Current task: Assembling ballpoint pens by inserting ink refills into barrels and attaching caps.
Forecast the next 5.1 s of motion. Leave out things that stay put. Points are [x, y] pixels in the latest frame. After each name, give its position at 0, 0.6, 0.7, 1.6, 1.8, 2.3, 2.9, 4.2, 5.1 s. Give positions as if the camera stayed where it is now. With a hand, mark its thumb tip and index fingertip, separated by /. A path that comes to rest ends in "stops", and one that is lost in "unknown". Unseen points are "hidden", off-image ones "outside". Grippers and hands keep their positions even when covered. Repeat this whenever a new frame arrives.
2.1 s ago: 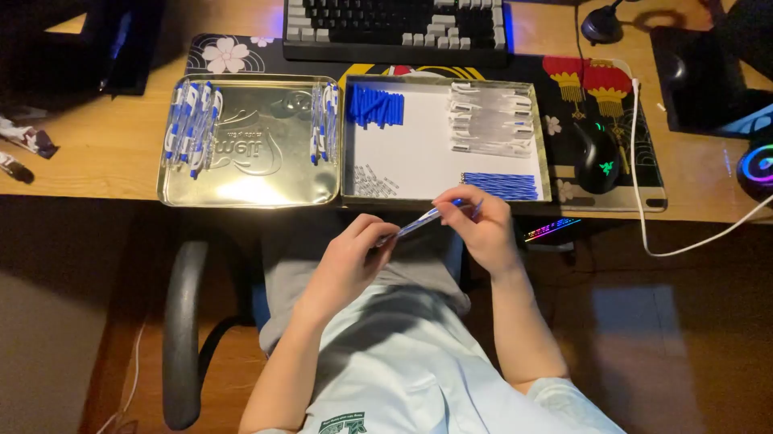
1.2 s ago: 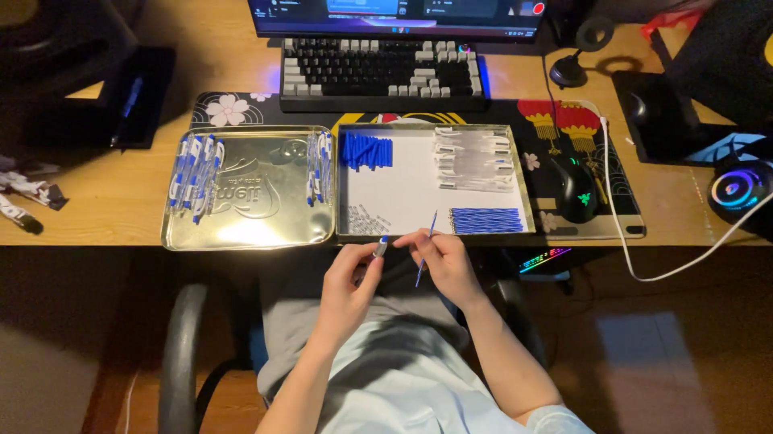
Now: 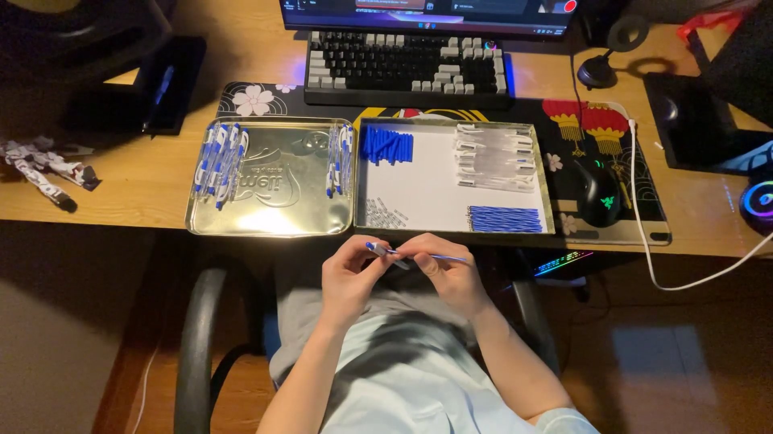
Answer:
clear pen barrel with white clip: [389, 256] [403, 259] [403, 259] [417, 265] [413, 263] [414, 262] [393, 260] [406, 220] [530, 103]
thin blue ink refill: [435, 257] [432, 258] [435, 254] [423, 127] [409, 119] [416, 125] [416, 150] [429, 198] [571, 108]
thin blue ink refill: hidden hidden hidden hidden hidden hidden hidden [388, 240] [404, 221]
blue pen plunger: [371, 246] [408, 254] [410, 253] [406, 144] [400, 140] [410, 148] stops
left hand: [394, 256]/[387, 246] [407, 268]/[401, 255] [408, 267]/[401, 255] [417, 273]/[419, 266] [411, 273]/[416, 265] [411, 273]/[414, 266] [394, 259]/[393, 235] [381, 243]/[387, 249] [385, 249]/[389, 257]
right hand: [417, 251]/[399, 255] [398, 259]/[395, 249] [402, 258]/[396, 251] [409, 148]/[414, 135] [401, 137]/[409, 136] [417, 141]/[421, 153] [401, 159]/[409, 181] [401, 230]/[398, 218] [530, 115]/[529, 85]

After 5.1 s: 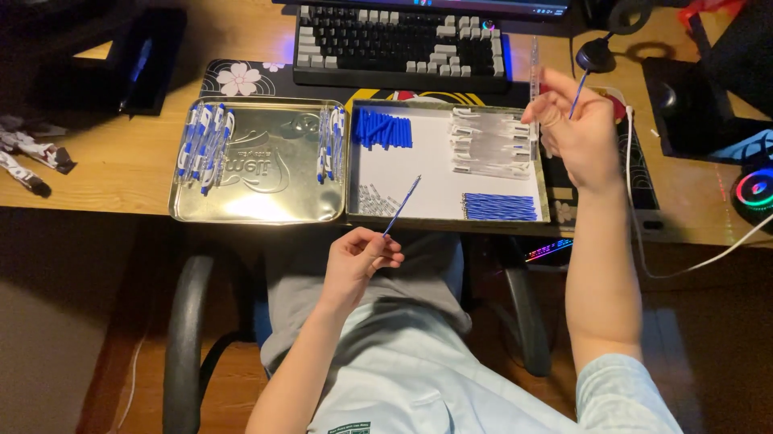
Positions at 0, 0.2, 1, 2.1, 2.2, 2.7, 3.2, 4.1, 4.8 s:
clear pen barrel with white clip: [535, 87] [533, 99] [494, 120] [494, 119] [494, 119] [494, 119] [494, 119] hidden hidden
thin blue ink refill: [579, 93] [569, 91] [503, 111] [412, 183] [409, 186] [408, 187] [418, 193] [500, 174] [503, 178]
thin blue ink refill: [401, 209] [401, 203] [402, 201] [438, 239] [433, 235] [406, 207] [392, 218] [491, 187] [498, 198]
small metal spring: [417, 182] [418, 177] [420, 172] [405, 199] [400, 203] [395, 199] hidden hidden hidden
left hand: [382, 237]/[386, 245] [382, 236]/[386, 244] [381, 234]/[386, 239] [406, 258]/[406, 260] [405, 255]/[404, 258] [385, 238]/[387, 241] [381, 235]/[388, 233] [369, 228]/[381, 229] [367, 229]/[378, 227]
right hand: [536, 99]/[535, 68] [537, 91]/[526, 88] [504, 123]/[499, 114] [408, 201]/[416, 199] [403, 205]/[411, 203] [402, 199]/[403, 203] [390, 209]/[388, 208] [491, 192]/[490, 186] [496, 187]/[497, 195]

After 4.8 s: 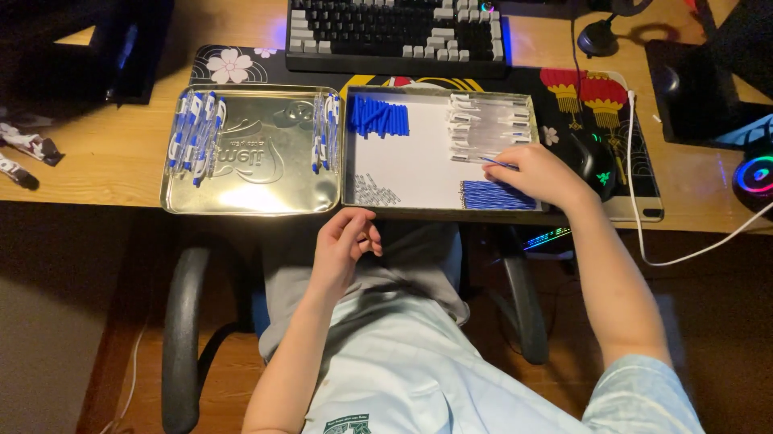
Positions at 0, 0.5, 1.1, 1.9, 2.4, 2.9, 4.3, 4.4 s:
thin blue ink refill: [500, 163] [517, 163] [544, 183] [420, 223] [418, 224] [411, 231] [416, 232] [420, 230]
clear pen barrel with white clip: [319, 130] [319, 130] [283, 140] [380, 244] [377, 236] [367, 220] [374, 226] [373, 230]
blue pen plunger: hidden hidden [261, 161] [352, 208] [348, 201] [333, 199] [343, 211] [349, 214]
left hand: [362, 217]/[373, 214] [309, 168]/[298, 166] [267, 158]/[264, 155] [355, 214]/[361, 208] [353, 209]/[350, 195] [352, 206]/[348, 193] [372, 219]/[366, 202] [378, 226]/[375, 212]
right hand: [493, 172]/[494, 181] [496, 161]/[492, 182] [518, 181]/[500, 192] [414, 216]/[395, 229] [406, 218]/[388, 225] [398, 226]/[380, 221] stops

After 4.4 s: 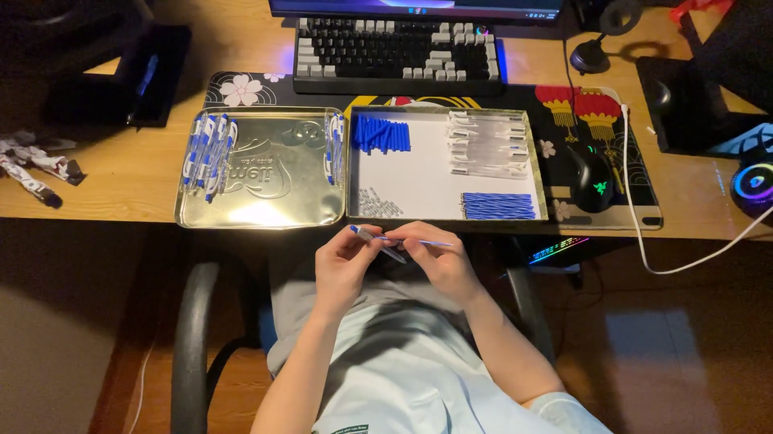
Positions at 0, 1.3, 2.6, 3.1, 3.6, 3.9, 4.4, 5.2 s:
thin blue ink refill: [423, 242] [454, 241] [439, 111] [589, 137] [590, 145] [598, 149] [446, 289] [503, 240]
clear pen barrel with white clip: [378, 244] [405, 256] [407, 259] [413, 264] [414, 267] [408, 283] [409, 282] [432, 246]
blue pen plunger: [355, 228] [408, 249] [407, 142] [407, 142] [407, 142] [407, 142] hidden hidden
left hand: [383, 240]/[380, 227] [412, 263]/[414, 252] [410, 271]/[412, 255] [415, 273]/[415, 270] [417, 272]/[418, 274] [415, 270]/[420, 258] [400, 271]/[401, 255] [382, 253]/[379, 237]
right hand: [407, 238]/[389, 238] [406, 242]/[403, 241] [425, 115]/[425, 129] [585, 133]/[584, 129] [585, 138]/[584, 142] [585, 130]/[554, 144] [423, 309]/[420, 304] [454, 254]/[445, 241]

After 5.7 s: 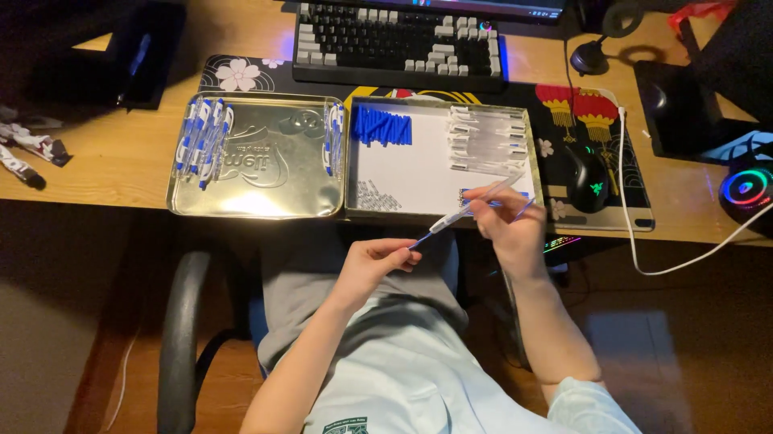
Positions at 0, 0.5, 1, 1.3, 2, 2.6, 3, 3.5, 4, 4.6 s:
thin blue ink refill: [524, 209] [621, 156] [579, 125] [536, 105] [521, 106] [470, 173] [447, 154] [414, 173] [418, 175] [424, 200]
clear pen barrel with white clip: [473, 204] [570, 136] [534, 113] [506, 110] [483, 115] [482, 115] [482, 115] [482, 115] [482, 115] hidden
thin blue ink refill: [429, 235] [427, 225] [424, 222] [422, 217] [416, 211] [414, 212] [427, 226] [427, 223] [401, 209] [393, 216]
small metal spring: hidden [442, 205] [440, 201] [436, 197] [429, 189] [425, 190] [417, 177] [400, 194] [396, 193] hidden
right hand: [469, 199]/[467, 196] [563, 142]/[560, 130] [540, 130]/[555, 101] [519, 118]/[516, 110] [507, 118]/[506, 106] [429, 194]/[417, 184] [421, 176]/[411, 167] [401, 194]/[400, 191] [403, 191]/[398, 202] [397, 215]/[388, 211]

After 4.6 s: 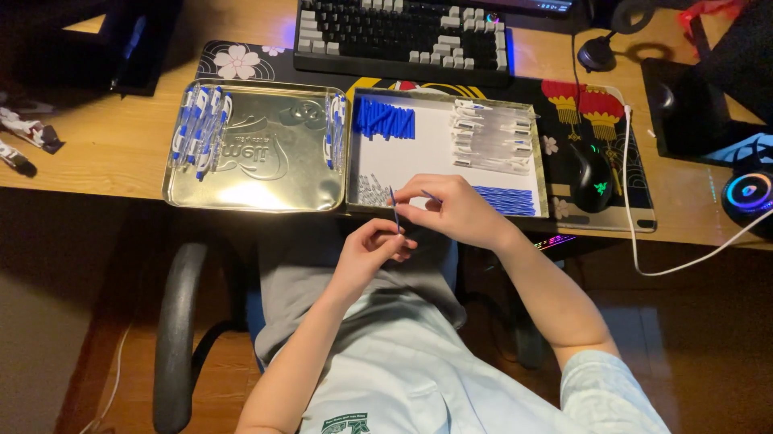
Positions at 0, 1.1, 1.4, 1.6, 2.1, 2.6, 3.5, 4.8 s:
thin blue ink refill: [428, 195] [514, 182] [577, 152] [602, 170] [625, 148] [605, 150] [596, 151] [591, 151]
thin blue ink refill: [395, 211] [494, 196] [496, 196] [496, 196] hidden hidden hidden hidden
blue and white ballpoint pen: hidden hidden hidden hidden hidden [216, 124] [216, 124] [230, 109]
left hand: [403, 238]/[403, 231] [402, 238]/[408, 228] [398, 237]/[407, 230] [398, 238]/[407, 237] [400, 238]/[409, 237] [400, 235]/[409, 235] [281, 150]/[285, 139] [218, 140]/[213, 116]
right hand: [400, 209]/[390, 206] [498, 194]/[500, 197] [561, 141]/[537, 156] [603, 137]/[567, 141] [610, 144]/[590, 146] [599, 150]/[599, 151] [575, 158]/[588, 146] [575, 161]/[588, 149]

